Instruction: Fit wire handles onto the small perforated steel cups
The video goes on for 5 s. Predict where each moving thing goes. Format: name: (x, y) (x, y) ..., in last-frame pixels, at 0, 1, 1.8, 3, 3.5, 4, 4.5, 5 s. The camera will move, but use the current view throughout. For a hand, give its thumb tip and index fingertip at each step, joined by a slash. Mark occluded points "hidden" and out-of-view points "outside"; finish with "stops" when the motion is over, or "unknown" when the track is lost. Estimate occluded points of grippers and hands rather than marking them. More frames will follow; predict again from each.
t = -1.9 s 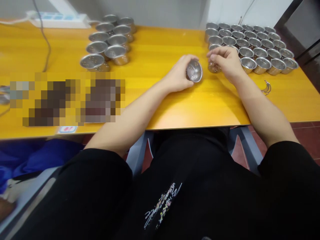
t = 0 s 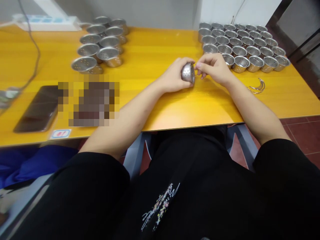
left hand: (191, 88)/(194, 66) (193, 89)/(196, 69) (198, 93)/(196, 68) (195, 90)/(195, 70) (194, 89)/(196, 70) (195, 89)/(196, 69) (197, 88)/(196, 66) (197, 86)/(196, 67)
right hand: (188, 66)/(199, 69) (185, 76)/(198, 77) (187, 81)/(201, 79) (190, 80)/(199, 82) (188, 80)/(200, 81) (188, 82)/(200, 82) (187, 81)/(197, 80) (184, 81)/(195, 80)

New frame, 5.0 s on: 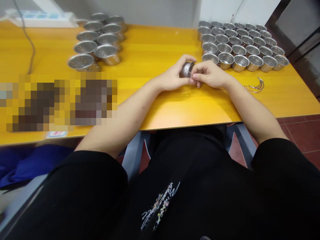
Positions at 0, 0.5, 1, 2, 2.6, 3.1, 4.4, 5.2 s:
small perforated steel cup: (187, 70) (187, 69) (185, 69) (185, 67) (185, 64) (185, 63) (185, 66) (187, 68)
left hand: (196, 85)/(195, 66) (200, 77)/(194, 61) (196, 63)/(196, 58) (199, 65)/(191, 57) (197, 69)/(191, 52) (197, 69)/(189, 54) (198, 57)/(190, 56) (194, 48)/(190, 60)
right hand: (183, 79)/(194, 79) (186, 76)/(196, 76) (189, 65)/(195, 72) (184, 71)/(192, 77) (183, 74)/(193, 78) (184, 75)/(193, 78) (187, 61)/(195, 62) (185, 79)/(189, 77)

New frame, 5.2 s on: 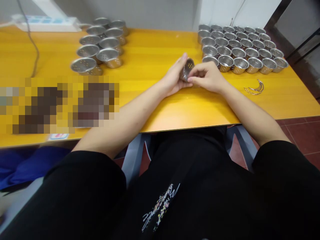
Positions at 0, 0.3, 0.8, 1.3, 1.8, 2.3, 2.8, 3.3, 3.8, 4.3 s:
small perforated steel cup: (187, 70) (187, 72) (189, 73) (190, 69) (187, 69) (191, 72) (194, 67) (309, 38) (288, 81) (288, 76)
left hand: (195, 51)/(190, 62) (189, 44)/(194, 61) (192, 54)/(196, 63) (188, 46)/(197, 63) (180, 45)/(192, 60) (185, 47)/(200, 64) (188, 48)/(202, 66) (192, 50)/(200, 68) (193, 52)/(200, 70) (196, 53)/(201, 73)
right hand: (186, 81)/(189, 79) (186, 83)/(189, 82) (189, 79)/(193, 80) (195, 65)/(196, 65) (186, 69)/(195, 68) (186, 63)/(194, 62) (193, 63)/(200, 61) (309, 54)/outside (294, 87)/(299, 81) (295, 82)/(298, 78)

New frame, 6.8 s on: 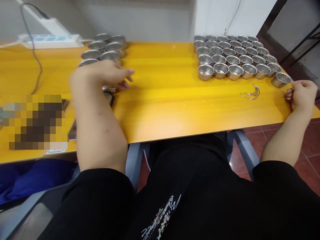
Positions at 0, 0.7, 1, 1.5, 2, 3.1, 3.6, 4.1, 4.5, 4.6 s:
small perforated steel cup: hidden (172, 90) (171, 90) (170, 90) (179, 93) stops
curved wire handle: hidden hidden hidden hidden hidden (257, 89) (257, 88) (263, 80) (263, 66) (248, 61)
right hand: (292, 89)/(295, 83) (268, 90)/(269, 86) (260, 93)/(266, 85) (259, 84)/(262, 79) (255, 83)/(258, 79) (255, 83)/(261, 76) (255, 80)/(262, 75) (265, 73)/(273, 69) (270, 56)/(284, 50) (250, 55)/(266, 50)

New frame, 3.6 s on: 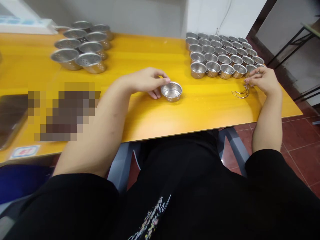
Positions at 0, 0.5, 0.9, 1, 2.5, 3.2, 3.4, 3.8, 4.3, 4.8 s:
small perforated steel cup: (171, 91) (174, 92) (175, 92) (175, 92) (185, 88) (185, 89) (185, 88) (185, 88) (185, 88) (186, 91)
curved wire handle: (246, 89) (251, 81) (252, 67) (238, 62) (196, 86) (195, 85) (195, 85) (196, 84) (193, 89) (193, 93)
left hand: (174, 85)/(168, 84) (178, 86)/(173, 86) (174, 103)/(178, 87) (177, 104)/(179, 87) (192, 104)/(191, 84) (192, 104)/(192, 84) (192, 104)/(192, 84) (192, 104)/(192, 85) (192, 105)/(191, 86) (191, 108)/(191, 90)
right hand: (244, 81)/(250, 76) (253, 75)/(260, 71) (257, 59)/(269, 53) (239, 56)/(254, 52) (192, 82)/(198, 84) (189, 83)/(196, 83) (189, 83)/(197, 82) (191, 82)/(198, 83) (186, 89)/(193, 83) (187, 96)/(193, 92)

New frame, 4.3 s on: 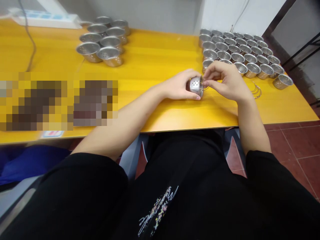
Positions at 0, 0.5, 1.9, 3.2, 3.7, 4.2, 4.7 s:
left hand: (201, 102)/(202, 84) (200, 106)/(201, 87) (201, 108)/(204, 88) stops
right hand: (198, 86)/(205, 80) (198, 93)/(204, 89) (199, 97)/(202, 99) stops

